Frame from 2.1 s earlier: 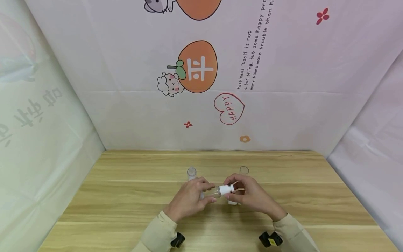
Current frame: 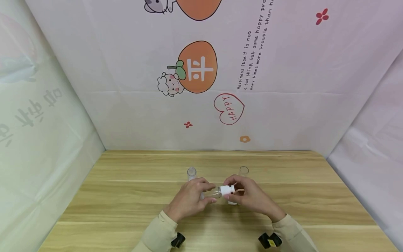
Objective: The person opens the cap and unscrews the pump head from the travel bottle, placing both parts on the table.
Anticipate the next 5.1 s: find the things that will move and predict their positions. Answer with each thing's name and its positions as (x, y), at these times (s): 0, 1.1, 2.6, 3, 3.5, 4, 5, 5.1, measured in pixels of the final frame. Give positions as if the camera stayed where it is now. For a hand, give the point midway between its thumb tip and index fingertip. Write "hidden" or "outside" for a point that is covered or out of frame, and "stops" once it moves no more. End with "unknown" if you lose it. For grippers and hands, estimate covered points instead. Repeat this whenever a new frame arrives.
white pump head: (227, 190) (237, 186) (252, 197) (252, 197) (252, 198) (252, 199) (251, 202) (251, 202)
right hand: (228, 193) (234, 188) (252, 198) (252, 198) (251, 199) (251, 197) (250, 189) (250, 189)

